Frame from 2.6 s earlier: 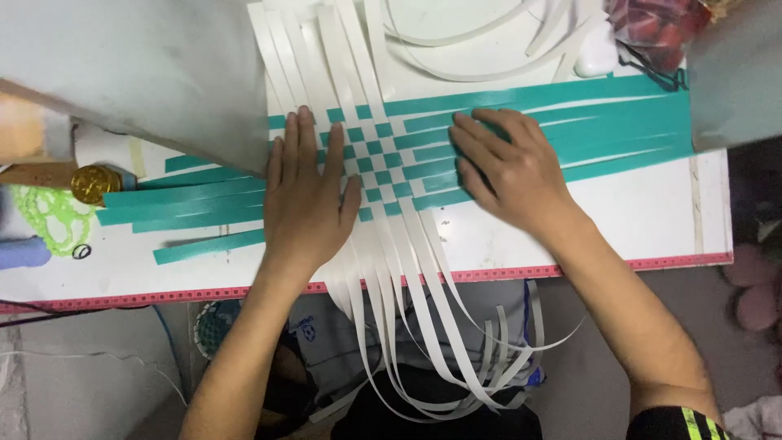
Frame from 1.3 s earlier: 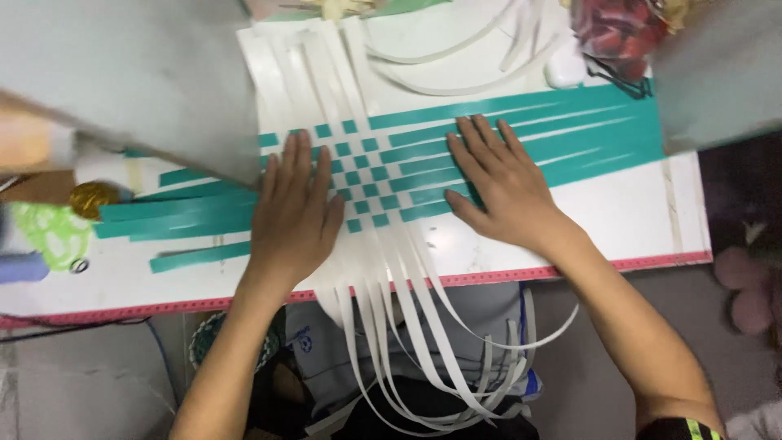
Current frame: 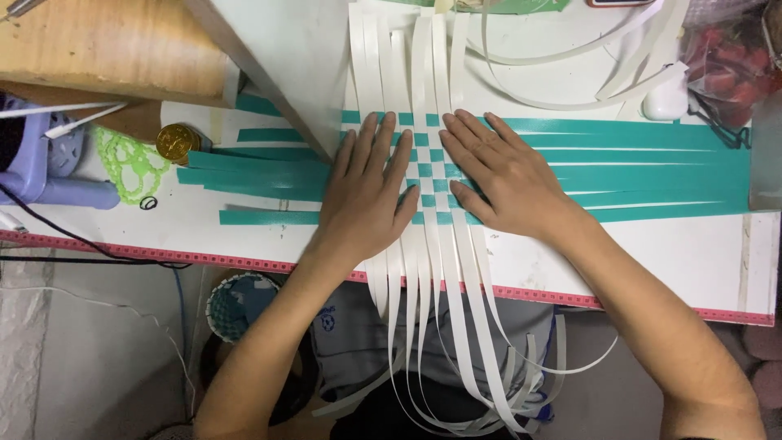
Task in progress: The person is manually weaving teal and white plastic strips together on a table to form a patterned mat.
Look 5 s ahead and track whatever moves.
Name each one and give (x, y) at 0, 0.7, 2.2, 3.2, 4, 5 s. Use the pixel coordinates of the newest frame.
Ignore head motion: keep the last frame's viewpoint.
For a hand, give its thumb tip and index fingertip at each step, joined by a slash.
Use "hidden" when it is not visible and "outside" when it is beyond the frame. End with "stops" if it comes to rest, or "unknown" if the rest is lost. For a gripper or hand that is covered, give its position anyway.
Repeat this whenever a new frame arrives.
left hand: (418, 190)/(410, 134) (393, 207)/(374, 173) (320, 161)/(322, 147) (339, 170)/(320, 175) (320, 166)/(316, 168) (320, 163)/(317, 155)
right hand: (448, 183)/(439, 136) (448, 183)/(439, 136) (447, 185)/(439, 137) (447, 180)/(443, 142) (377, 202)/(355, 184) (379, 199)/(347, 180)

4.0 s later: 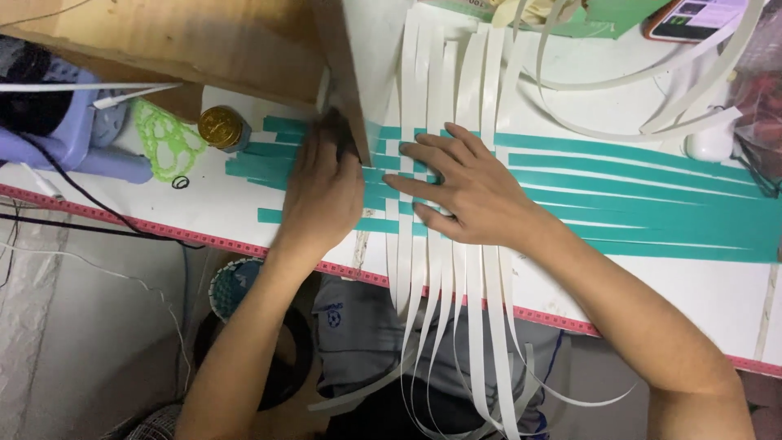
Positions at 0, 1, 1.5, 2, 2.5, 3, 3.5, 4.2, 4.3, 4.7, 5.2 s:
left hand: (359, 164)/(353, 165) (360, 162)/(356, 153) (359, 159)/(356, 161) (364, 172)/(363, 165) (376, 254)/(386, 231) (368, 232)/(379, 221) (391, 250)/(411, 225) (383, 239)/(398, 222) (382, 235)/(394, 219) (377, 207)/(372, 189) (377, 205)/(383, 180)
right hand: (413, 207)/(391, 186) (415, 204)/(384, 182) (425, 200)/(390, 187) (424, 201)/(389, 185) (419, 201)/(388, 183) (407, 215)/(388, 186) (408, 197)/(391, 179) (408, 205)/(397, 177) (412, 204)/(398, 177) (416, 197)/(401, 179) (438, 236)/(427, 220)

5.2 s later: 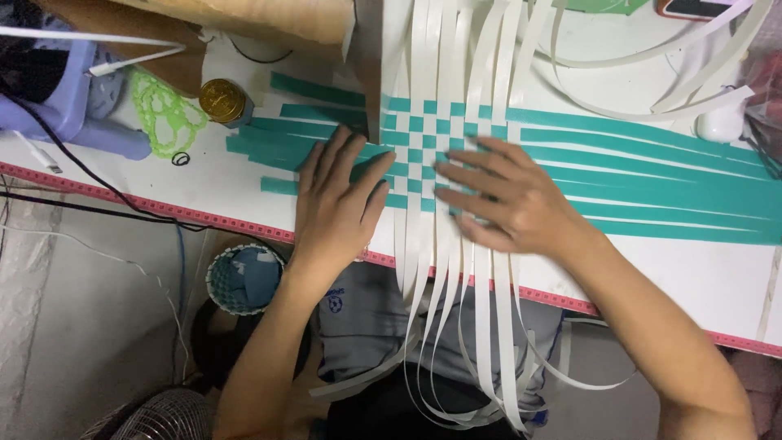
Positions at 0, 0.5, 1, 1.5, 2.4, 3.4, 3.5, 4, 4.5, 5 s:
left hand: (383, 184)/(390, 158) (404, 199)/(401, 157) (403, 198)/(401, 158) (407, 195)/(404, 153) (403, 190)/(406, 155) (404, 192)/(408, 159) (404, 193)/(409, 161) (405, 195)/(408, 161) (406, 196)/(407, 159) (397, 185)/(386, 147)
right hand: (447, 216)/(435, 200) (451, 228)/(431, 207) (496, 201)/(488, 176) (512, 213)/(512, 187) (556, 232)/(542, 220) (529, 218)/(516, 205) (531, 216)/(517, 205) (535, 209)/(518, 210) (532, 209)/(513, 206) (531, 196)/(521, 174)

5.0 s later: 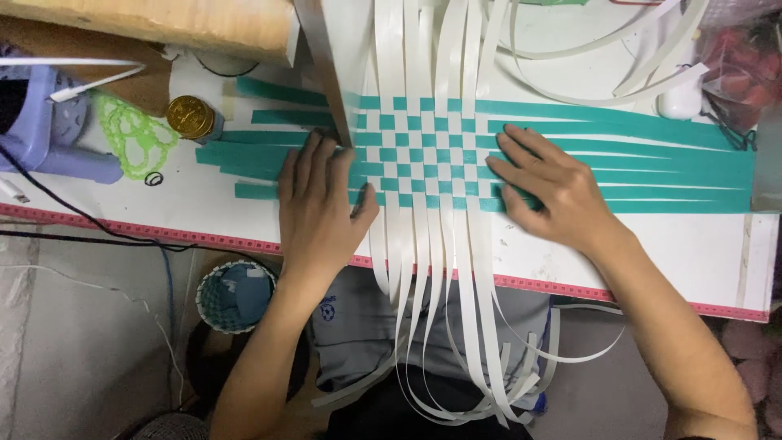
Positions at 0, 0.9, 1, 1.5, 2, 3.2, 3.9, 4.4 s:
long white plastic strip: (574, 100) (574, 100) (574, 100) (574, 100) (584, 61) (458, 356) (550, 339) (559, 345)
left hand: (367, 188)/(352, 151) (366, 182)/(340, 127) (360, 179)/(337, 124) (348, 180)/(343, 147) (346, 182)/(350, 154) (350, 340)/(398, 317) (527, 268)/(557, 271) (563, 330)/(581, 312)
right hand: (498, 187)/(487, 166) (491, 199)/(485, 162) (492, 194)/(486, 164) (569, 103)/(580, 84) (574, 48)/(573, 56) (597, 313)/(595, 314) (580, 405)/(574, 348) (567, 380)/(546, 333)

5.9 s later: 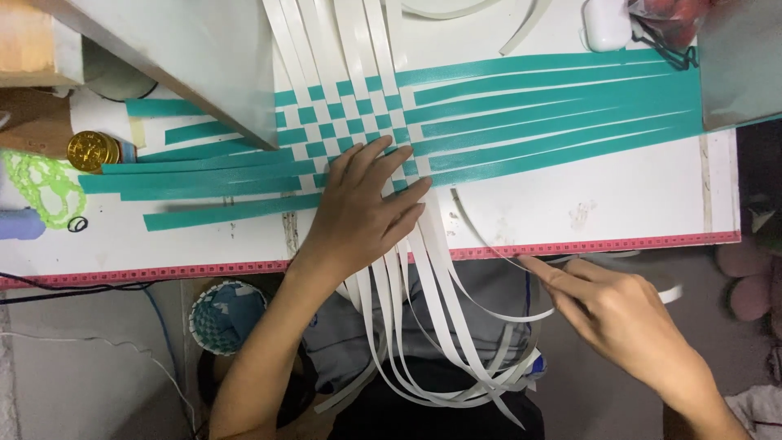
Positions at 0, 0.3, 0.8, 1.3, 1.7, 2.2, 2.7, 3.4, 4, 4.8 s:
long white plastic strip: (586, 287) (590, 285) (599, 292) (701, 265) (736, 256) (620, 291) (571, 300) (560, 286) (580, 269) (536, 273)
left hand: (420, 205)/(427, 184) (419, 203)/(426, 184) (419, 201)/(425, 184) (419, 200)/(427, 183) (419, 197)/(428, 181) (417, 199)/(432, 167) (420, 199)/(435, 162) (416, 205)/(432, 168) (415, 206)/(432, 169) (438, 164)/(452, 119)
right hand: (556, 291)/(525, 249) (563, 286)/(531, 247) (555, 273)/(540, 232) (689, 262)/(631, 204) (699, 240)/(664, 186) (599, 241)/(563, 211) (534, 250)/(524, 224) (538, 236)/(526, 219) (553, 207)/(542, 190) (504, 232)/(494, 212)

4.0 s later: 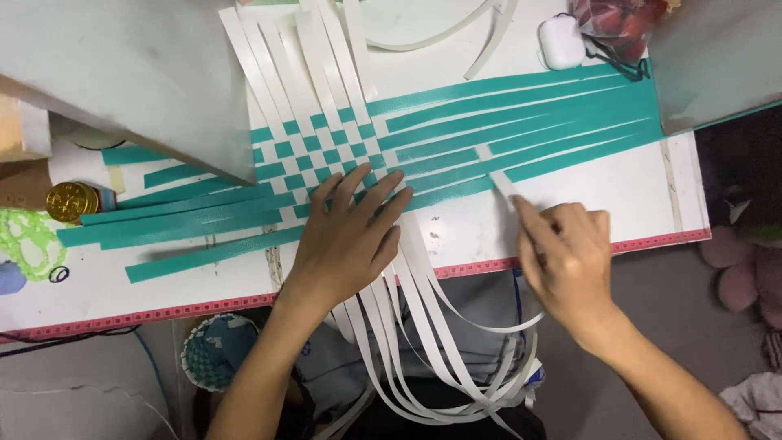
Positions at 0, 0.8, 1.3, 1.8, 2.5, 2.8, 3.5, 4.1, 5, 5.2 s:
long white plastic strip: (558, 281) (517, 288) (515, 278) (511, 254) (501, 240) (494, 236) (491, 233) (461, 226) (430, 207) (425, 203)
left hand: (396, 231)/(410, 195) (415, 189)/(424, 146) (413, 185)/(421, 143) (411, 187)/(421, 146) (412, 186)/(420, 144) (414, 186)/(421, 144) (413, 184)/(420, 141) (414, 186)/(428, 156) (419, 190)/(430, 163) (417, 188)/(421, 157)
right hand: (528, 223)/(516, 207) (484, 250)/(473, 232) (488, 241)/(473, 224) (483, 213)/(474, 195) (470, 205)/(461, 191) (465, 203)/(473, 197) (480, 235)/(487, 199) (465, 230)/(453, 202) (450, 288)/(448, 315) (445, 280)/(438, 317)

